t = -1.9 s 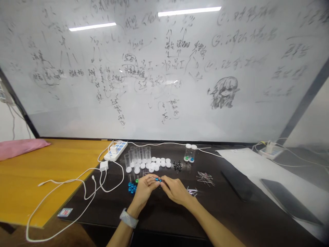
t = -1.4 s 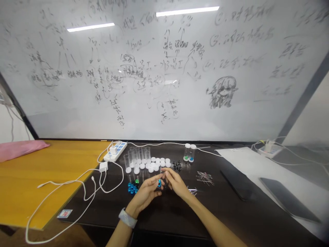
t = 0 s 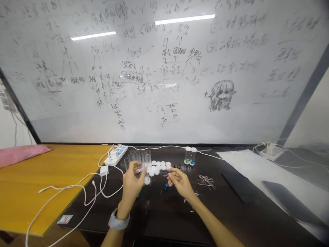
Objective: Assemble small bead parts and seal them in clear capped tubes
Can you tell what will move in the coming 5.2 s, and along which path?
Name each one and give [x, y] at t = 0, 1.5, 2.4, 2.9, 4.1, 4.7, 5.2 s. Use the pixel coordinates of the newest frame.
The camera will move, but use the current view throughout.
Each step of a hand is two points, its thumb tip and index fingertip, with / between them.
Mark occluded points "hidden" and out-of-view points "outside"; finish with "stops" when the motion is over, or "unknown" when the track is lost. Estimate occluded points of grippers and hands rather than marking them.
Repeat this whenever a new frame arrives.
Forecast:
blue bead assembly: [167, 185] [155, 179] [152, 185] [150, 188] hidden hidden hidden
clear plastic tube: [141, 168] [159, 178] [160, 182] [156, 180] [162, 183] [157, 182] [158, 181]
small black part: hidden hidden hidden [177, 169] [168, 179] hidden hidden
left hand: [146, 168]/[141, 164] [158, 182]/[158, 174] [161, 186]/[161, 177] [160, 182]/[156, 175] [164, 188]/[162, 180] [162, 186]/[159, 178] [161, 186]/[158, 178]
right hand: [169, 174]/[168, 171] [168, 178]/[164, 178] [166, 180]/[161, 188] [178, 167]/[177, 170] [168, 179]/[169, 178] [162, 177]/[158, 172] [165, 180]/[165, 178]

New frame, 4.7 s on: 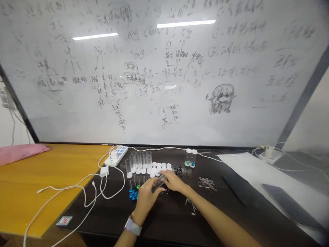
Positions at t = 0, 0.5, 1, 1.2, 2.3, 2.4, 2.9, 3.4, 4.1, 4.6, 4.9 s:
blue bead assembly: hidden hidden hidden hidden hidden hidden [160, 187] [200, 166] stops
clear plastic tube: [158, 183] [159, 182] [161, 181] [162, 182] [161, 183] [160, 183] [164, 181] [201, 162] [199, 160] stops
white tube cap: hidden [165, 179] [167, 176] [167, 176] [165, 177] [165, 177] [172, 170] [203, 155] [200, 153] stops
left hand: [163, 188]/[160, 180] [162, 187]/[159, 180] [161, 185]/[162, 176] [162, 185]/[162, 176] [164, 186]/[163, 179] [163, 186]/[163, 179] [165, 188]/[160, 174] [158, 181]/[159, 182] [139, 178]/[141, 176] [141, 188]/[141, 187] [143, 185]/[144, 183]
right hand: [163, 179]/[159, 174] [166, 181]/[166, 180] [168, 179]/[166, 171] [168, 178]/[165, 173] [166, 179]/[163, 178] [166, 179]/[163, 177] [170, 174]/[166, 171] [200, 157]/[202, 155] [193, 161]/[192, 159] [178, 173]/[176, 175] [181, 171]/[179, 172]

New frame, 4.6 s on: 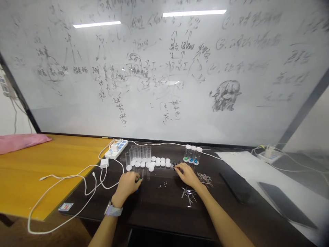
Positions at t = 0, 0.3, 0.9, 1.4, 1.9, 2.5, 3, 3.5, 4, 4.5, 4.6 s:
green bead: [140, 178] [142, 178] [156, 175] [160, 176] [163, 180] [163, 181] [164, 181] [159, 176] stops
thin red-tipped metal pin: hidden hidden [198, 180] [173, 166] [165, 174] [165, 176] [165, 175] [158, 171] stops
tiny set screw: hidden hidden hidden hidden hidden hidden hidden [167, 180] [166, 181] [161, 176] [162, 176]
left hand: [140, 180]/[139, 179] [141, 178]/[143, 176] [159, 178]/[157, 172] [163, 180]/[161, 175] [165, 183]/[164, 179] [166, 184]/[166, 180] [166, 185]/[166, 180] [161, 178]/[160, 174] [162, 179]/[160, 174] stops
right hand: [176, 168]/[175, 169] [179, 166]/[177, 167] [201, 183]/[200, 181] [175, 168]/[174, 165] [168, 168]/[167, 167] [166, 172]/[164, 169] [165, 171]/[162, 167] [169, 180]/[167, 182] [168, 181]/[166, 182] [162, 174]/[161, 177] [162, 175]/[161, 177]

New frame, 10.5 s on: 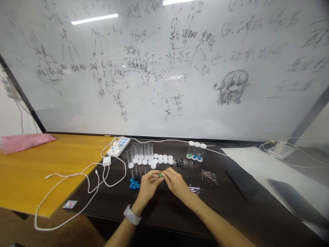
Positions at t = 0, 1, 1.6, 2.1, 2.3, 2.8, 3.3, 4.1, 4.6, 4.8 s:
small silver hex key: hidden [187, 185] [178, 185] [166, 174] [166, 174] [166, 175] stops
right hand: [164, 175]/[160, 177] [185, 182]/[186, 183] [179, 178]/[180, 180] [169, 170]/[169, 170] [169, 169]/[169, 170] [168, 169]/[168, 170] [168, 175]/[166, 176] stops

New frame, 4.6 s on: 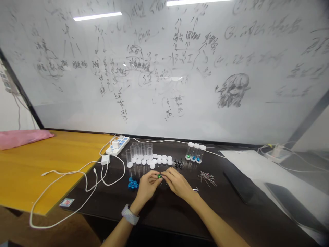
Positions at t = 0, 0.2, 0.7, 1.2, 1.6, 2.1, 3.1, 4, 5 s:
green bead: [160, 176] [160, 177] [160, 176] [160, 176] [160, 176] [160, 176] [157, 175] [157, 176] [157, 170]
small silver hex key: [163, 175] [163, 175] [163, 175] [163, 176] [163, 176] [163, 176] [161, 175] [162, 175] [176, 179]
left hand: [163, 179]/[160, 175] [164, 180]/[161, 176] [163, 179]/[161, 175] [163, 179]/[161, 175] [163, 179]/[161, 175] [163, 180]/[161, 175] [160, 177]/[158, 174] [159, 178]/[159, 172] [159, 172]/[158, 167]
right hand: [165, 177]/[162, 176] [166, 176]/[164, 178] [165, 177]/[161, 176] [165, 176]/[163, 178] [165, 178]/[161, 177] [164, 177]/[163, 177] [163, 173]/[163, 172] [163, 172]/[163, 184] [182, 166]/[182, 167]

